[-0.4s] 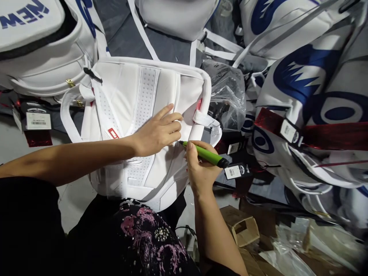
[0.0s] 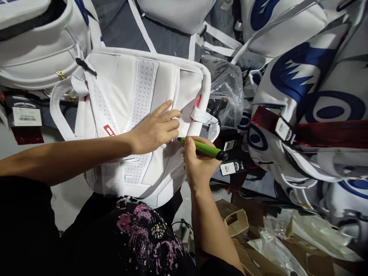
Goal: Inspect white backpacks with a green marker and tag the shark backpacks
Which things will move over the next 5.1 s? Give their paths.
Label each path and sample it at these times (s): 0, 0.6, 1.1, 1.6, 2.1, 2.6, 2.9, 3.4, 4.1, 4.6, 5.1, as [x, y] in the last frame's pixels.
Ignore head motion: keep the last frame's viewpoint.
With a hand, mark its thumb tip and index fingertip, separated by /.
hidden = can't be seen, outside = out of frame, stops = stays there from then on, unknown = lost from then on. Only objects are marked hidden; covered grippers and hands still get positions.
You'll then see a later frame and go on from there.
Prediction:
white shark backpack: [144, 126] [146, 150] [146, 144] [139, 159] [160, 210] [160, 194] [153, 175] [155, 177] [155, 168] [154, 162] [153, 167]
green marker: [202, 148] [207, 147] [201, 143] [202, 173] [201, 205] [182, 184] [172, 186] [200, 166] [185, 148] [184, 154] [175, 151]
left hand: [174, 134]/[170, 136] [176, 134]/[172, 135] [175, 135]/[173, 132] [200, 130]/[181, 123] [173, 163]/[161, 161] [160, 132]/[189, 100] [166, 130]/[195, 102] [164, 133]/[195, 102] [166, 127]/[193, 101] [169, 123]/[193, 101] [167, 122]/[191, 102]
right hand: [188, 137]/[187, 140] [189, 135]/[188, 139] [185, 138]/[185, 138] [192, 161]/[202, 141] [192, 189]/[179, 184] [168, 171]/[165, 158] [160, 177]/[156, 170] [186, 162]/[188, 149] [174, 150]/[167, 143] [178, 153]/[169, 143] [171, 149]/[164, 144]

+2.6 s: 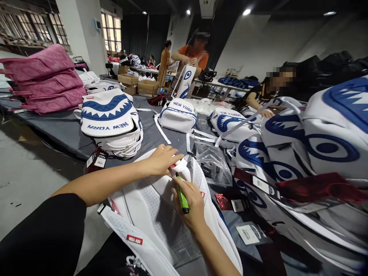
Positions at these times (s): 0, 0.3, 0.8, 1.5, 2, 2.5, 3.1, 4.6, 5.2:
white shark backpack: [170, 219] [165, 205] [167, 209] [167, 203] [166, 196] [165, 199] [156, 199] [168, 203] [169, 202]
green marker: [182, 195] [177, 201] [195, 194] [185, 184] [185, 188] [180, 185] [179, 188] [169, 175] [167, 175]
left hand: [170, 171]/[182, 157] [174, 173]/[186, 159] [173, 177]/[188, 160] [174, 174]/[188, 161] [175, 171]/[188, 160] [174, 170]/[187, 161] [173, 170]/[187, 161] [159, 163]/[180, 155] [158, 163]/[177, 150]
right hand: [174, 188]/[171, 177] [170, 195]/[167, 188] [186, 191]/[186, 183] [179, 185]/[174, 181] [181, 187]/[176, 181] [177, 184]/[173, 181] [174, 185]/[175, 186] [166, 175]/[163, 170] [163, 173]/[161, 168]

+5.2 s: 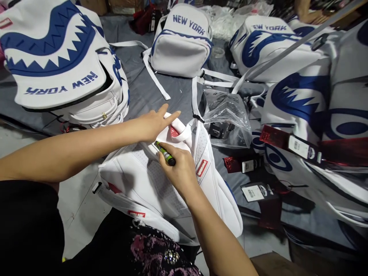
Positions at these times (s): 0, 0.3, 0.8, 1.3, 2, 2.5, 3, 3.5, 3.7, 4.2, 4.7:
white shark backpack: [170, 184] [169, 183] [168, 182] [168, 182] [146, 174] [154, 174] [165, 185] [169, 187] [167, 190] [161, 182] [160, 174]
green marker: [165, 154] [166, 154] [167, 151] [167, 153] [268, 177] [267, 159] [265, 145] [169, 152] [162, 155] [177, 150] [194, 144]
small black tag: hidden hidden hidden hidden hidden [215, 130] [244, 133] [161, 150] hidden hidden hidden
left hand: [153, 136]/[179, 112] [153, 136]/[178, 113] [150, 140]/[178, 111] [150, 138]/[178, 112] [150, 133]/[175, 113] [148, 135]/[176, 115] [153, 141]/[178, 113] [147, 152]/[141, 123] [143, 155]/[141, 126] [142, 154]/[140, 127] [143, 152]/[139, 125]
right hand: [160, 152]/[157, 144] [159, 152]/[156, 144] [161, 151]/[159, 142] [160, 150]/[158, 141] [252, 162]/[243, 149] [220, 135]/[215, 134] [248, 138]/[248, 129] [172, 155]/[165, 153] [163, 156]/[160, 156] [161, 150]/[158, 148] [164, 151]/[160, 150]

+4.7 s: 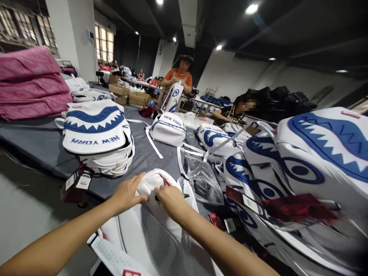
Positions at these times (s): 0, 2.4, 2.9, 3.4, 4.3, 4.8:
white shark backpack: [152, 234] [176, 128] stops
white shark backpack: [95, 128] [101, 128] [81, 118] [142, 211] [154, 231] [155, 215]
green marker: [184, 195] hidden hidden [200, 229] hidden hidden
left hand: [145, 199]/[145, 175] [130, 153]/[124, 148] [106, 66]/[97, 74] [101, 206]/[108, 201] [185, 204]/[188, 201] [189, 214]/[182, 202]

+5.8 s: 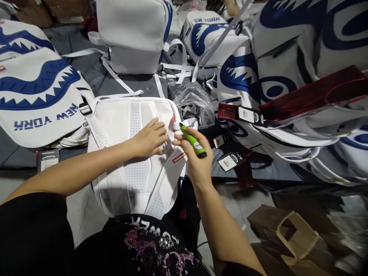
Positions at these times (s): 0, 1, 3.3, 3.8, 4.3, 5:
white shark backpack: [137, 157] [136, 151] [127, 177] [127, 177] [131, 170] [135, 171]
green marker: [193, 141] [186, 151] [198, 183] [171, 184] [155, 180] [156, 181]
right hand: [183, 141]/[187, 131] [175, 147]/[176, 148] [185, 178]/[183, 166] [165, 181]/[163, 173] [154, 182]/[146, 173] [155, 182]/[146, 173]

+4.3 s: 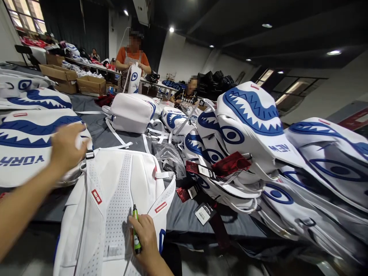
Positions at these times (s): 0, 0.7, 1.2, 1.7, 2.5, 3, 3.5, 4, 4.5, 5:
white shark backpack: [115, 213] [117, 217] [120, 211] [126, 227] [114, 255] [103, 227] [126, 228] [127, 226] [126, 218] [124, 213]
green marker: [136, 230] [136, 232] [118, 247] [178, 252] [160, 258] [136, 211] [146, 219] [145, 210] [145, 203] [144, 203]
right hand: [134, 234]/[128, 220] [135, 234]/[128, 220] [119, 251]/[119, 252] [180, 263]/[173, 250] [164, 254]/[152, 239] [135, 215]/[125, 205] [138, 219]/[137, 204] [140, 214]/[136, 202] [140, 205]/[137, 200] [139, 205]/[135, 200]

